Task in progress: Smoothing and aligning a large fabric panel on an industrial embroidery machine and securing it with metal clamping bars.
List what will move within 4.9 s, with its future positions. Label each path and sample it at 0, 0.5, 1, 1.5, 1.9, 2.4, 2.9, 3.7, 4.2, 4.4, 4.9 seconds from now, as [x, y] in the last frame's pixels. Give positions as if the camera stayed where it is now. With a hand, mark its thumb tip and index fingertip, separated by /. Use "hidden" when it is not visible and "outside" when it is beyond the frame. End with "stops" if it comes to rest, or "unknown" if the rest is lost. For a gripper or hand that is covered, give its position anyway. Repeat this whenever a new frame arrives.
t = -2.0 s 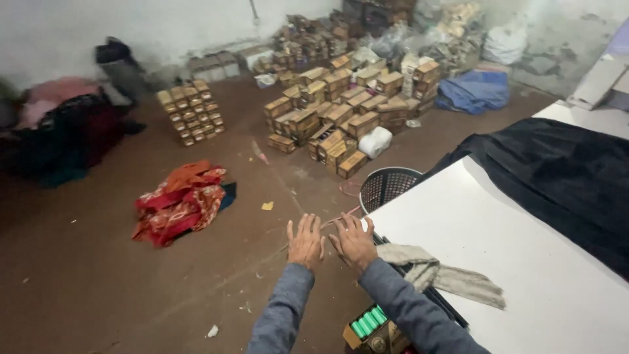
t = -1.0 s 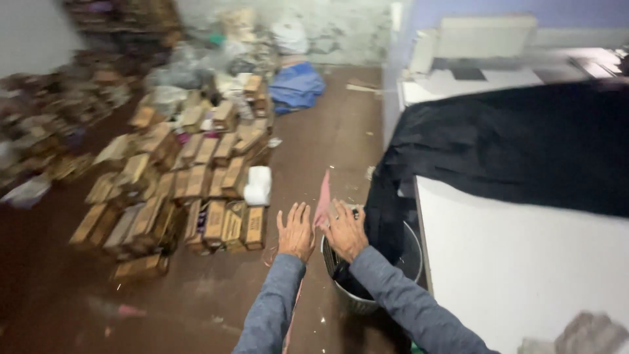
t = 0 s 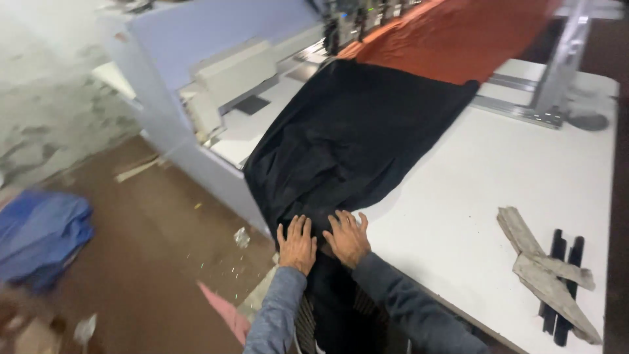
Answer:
black and orange fabric panel: [378, 113] [378, 113] [378, 113] [378, 113] [376, 88] [373, 83] [369, 86] [373, 86] [375, 85] [375, 85] [377, 90]
left hand: [315, 239]/[309, 220] [323, 203]/[324, 187] [353, 195]/[357, 179] [398, 178]/[402, 164] [399, 190]/[392, 169] [396, 189]/[392, 172] [398, 192]/[398, 191] [406, 227]/[415, 226] [393, 241]/[393, 245] [389, 244]/[390, 246] [385, 240]/[397, 234]
right hand: [323, 231]/[330, 217] [331, 202]/[343, 192] [362, 191]/[377, 187] [414, 175]/[427, 169] [434, 170]/[445, 166] [428, 165]/[441, 162] [420, 165]/[431, 161] [424, 193]/[433, 188] [429, 185]/[436, 193] [429, 187]/[440, 201] [445, 204]/[449, 219]

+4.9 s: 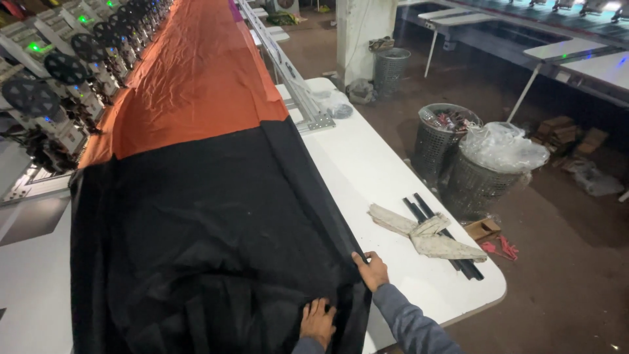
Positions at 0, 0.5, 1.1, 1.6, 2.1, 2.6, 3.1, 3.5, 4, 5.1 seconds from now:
black and orange fabric panel: [197, 197] [228, 207] [255, 211] [273, 209] [278, 237] [320, 224] [409, 119] stops
beige rag: [425, 233] [425, 233] [425, 233] [425, 233] [425, 233] [425, 233] [425, 233] [424, 234] [435, 217] [407, 228]
left hand: [332, 329]/[334, 310] [336, 328]/[335, 326] [346, 336]/[345, 338] [345, 346]/[348, 336] outside/[353, 350] [403, 322]/[397, 311] [422, 297]/[415, 284] [417, 258]/[410, 245] [421, 226]/[415, 215] [433, 237]/[421, 227]
right hand: [354, 253]/[362, 259] [381, 274]/[390, 275] [406, 299]/[406, 303] [416, 309]/[422, 316] [424, 332]/[431, 335] [454, 294]/[449, 294] [450, 267]/[456, 254] [454, 258]/[454, 248] [453, 211]/[451, 208] [441, 222]/[424, 206]

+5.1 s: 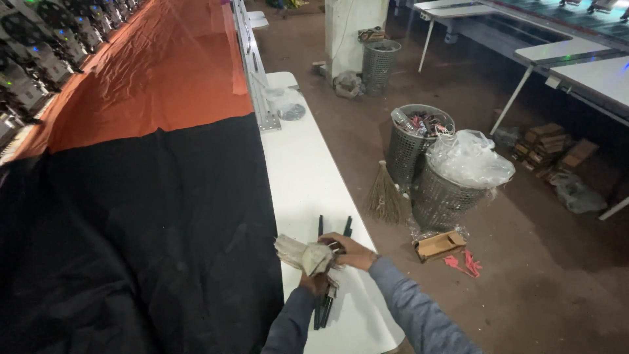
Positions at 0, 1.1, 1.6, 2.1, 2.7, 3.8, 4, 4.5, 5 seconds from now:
beige rag: [310, 258] [321, 281] [308, 280] [286, 251] [308, 274] [325, 246] stops
bunch of black clamping bars: [329, 270] [335, 270] [337, 255] [348, 236] [341, 240] [316, 257] [311, 258] [301, 267] [303, 277]
left hand: [341, 269]/[334, 255] [348, 293]/[355, 286] [318, 275]/[315, 269] [280, 231]/[268, 232] [296, 252]/[295, 250] [311, 238]/[298, 239] [305, 232]/[290, 237] [291, 245]/[284, 249] [279, 252]/[280, 250]
right hand: [329, 262]/[318, 240] [322, 257]/[345, 245] [331, 245]/[350, 240] [339, 233]/[357, 224] [332, 248]/[342, 240] [318, 251]/[325, 244] [319, 251]/[327, 245] [293, 266]/[306, 258] [285, 272]/[292, 268]

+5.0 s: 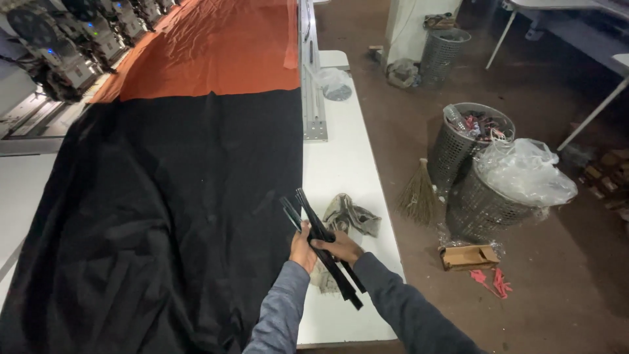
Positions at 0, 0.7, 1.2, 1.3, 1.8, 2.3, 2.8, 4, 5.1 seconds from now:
black and orange fabric panel: [182, 157] [182, 157] [182, 157] [182, 157] [182, 157] [182, 157] [182, 157] [186, 140] [174, 163]
bunch of black clamping bars: [322, 248] [297, 260] [272, 263] [267, 268] [264, 267] [272, 241] [268, 203] [228, 208] [222, 242]
left hand: [304, 222]/[305, 220] [276, 235]/[281, 237] [245, 246]/[248, 249] [239, 247]/[247, 248] [246, 239]/[247, 244] [261, 214]/[252, 215] [265, 194]/[257, 189] [223, 209]/[223, 201] [202, 262]/[195, 247]
right hand: [306, 240]/[313, 238] [275, 265]/[284, 258] [237, 265]/[245, 264] [235, 263]/[242, 267] [243, 259]/[252, 256] [259, 229]/[266, 220] [255, 210]/[254, 198] [290, 219]/[299, 218] [294, 276]/[303, 267]

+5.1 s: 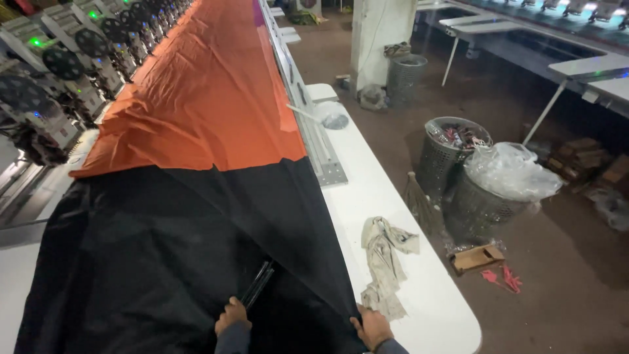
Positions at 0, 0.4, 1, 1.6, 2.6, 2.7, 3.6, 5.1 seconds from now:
black and orange fabric panel: [187, 216] [195, 208] [201, 198] [200, 209] [204, 228] [200, 233] [190, 260] [189, 253]
bunch of black clamping bars: [251, 293] [234, 271] [216, 243] [203, 277] stops
left hand: [245, 320]/[234, 305] [230, 283]/[225, 269] [221, 233]/[222, 222] [252, 272]/[260, 268] [269, 334]/[249, 319] [270, 344]/[249, 328] outside outside
right hand: [351, 317]/[355, 305] [333, 262]/[347, 247] [332, 223]/[344, 219] [338, 242]/[348, 239] [348, 304]/[358, 301] [351, 311]/[361, 308] outside outside

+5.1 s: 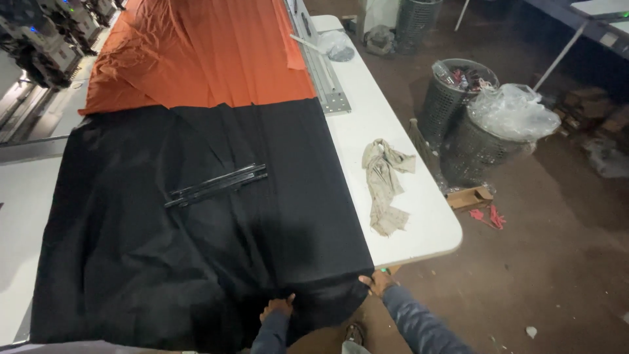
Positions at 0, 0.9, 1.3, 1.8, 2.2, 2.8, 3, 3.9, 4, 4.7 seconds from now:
black and orange fabric panel: [201, 157] [200, 154] [190, 156] [194, 165] [194, 165] [194, 165] [194, 165] [227, 107] [227, 111] [221, 113]
right hand: [358, 276]/[374, 289] [398, 289]/[401, 288] [426, 268]/[424, 265] [413, 179]/[410, 180] [349, 115]/[349, 118] [336, 107]/[333, 109] [327, 108]/[324, 110] [329, 79]/[328, 76] stops

